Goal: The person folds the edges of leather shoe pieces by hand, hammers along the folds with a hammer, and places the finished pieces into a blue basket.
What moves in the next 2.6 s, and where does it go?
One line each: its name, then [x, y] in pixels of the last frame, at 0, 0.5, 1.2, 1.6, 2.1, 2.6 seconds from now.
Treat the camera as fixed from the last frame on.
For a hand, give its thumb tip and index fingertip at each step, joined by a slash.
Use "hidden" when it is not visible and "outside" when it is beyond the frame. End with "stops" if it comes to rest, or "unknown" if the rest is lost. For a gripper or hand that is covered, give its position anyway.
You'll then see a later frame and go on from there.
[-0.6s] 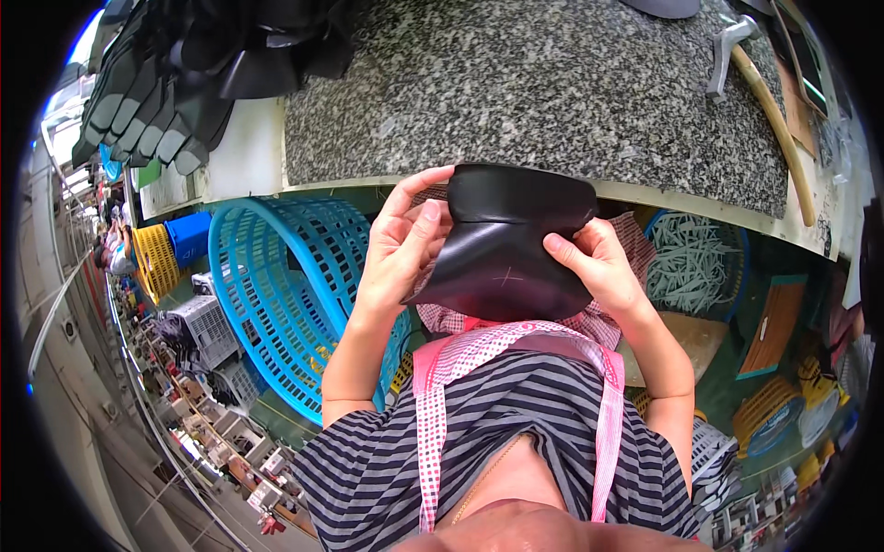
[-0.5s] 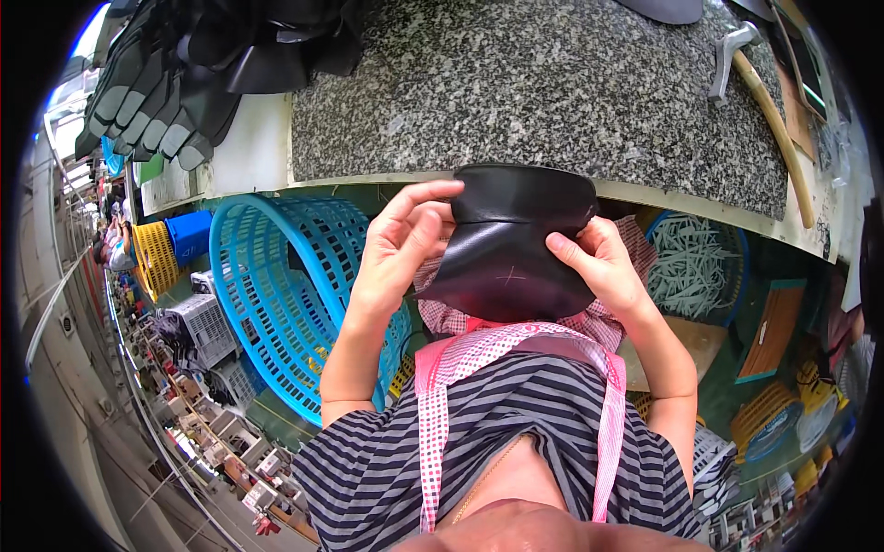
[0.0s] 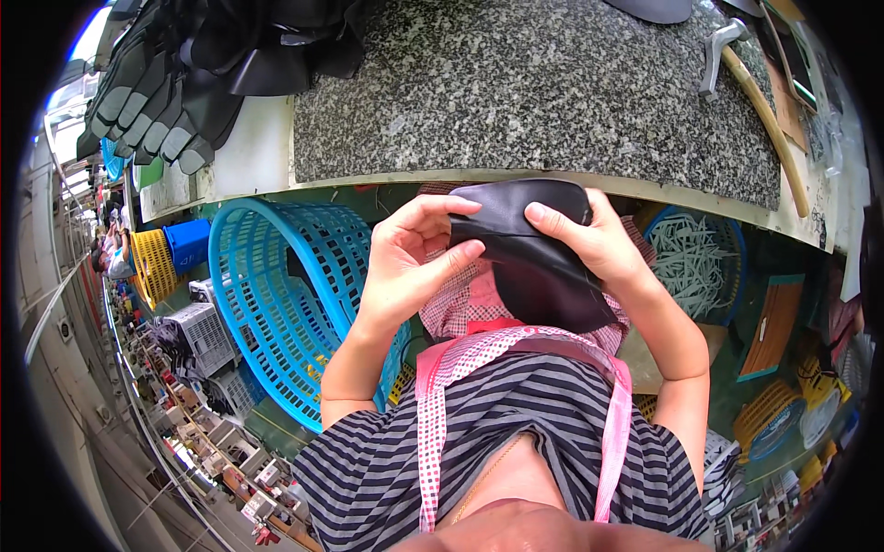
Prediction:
black leather shoe piece: [536, 251] [532, 263] [529, 260] [506, 269] [498, 280] [503, 286]
left hand: [485, 254]/[477, 200] [489, 272]/[478, 217] [475, 249]/[471, 241] [457, 257]/[454, 253] [454, 259]/[450, 256] [463, 260]/[456, 254]
right hand: [528, 211]/[516, 207] [523, 219]/[507, 240] [531, 208]/[512, 231] [517, 247]/[521, 212] [514, 267]/[508, 229] [514, 263]/[517, 251]

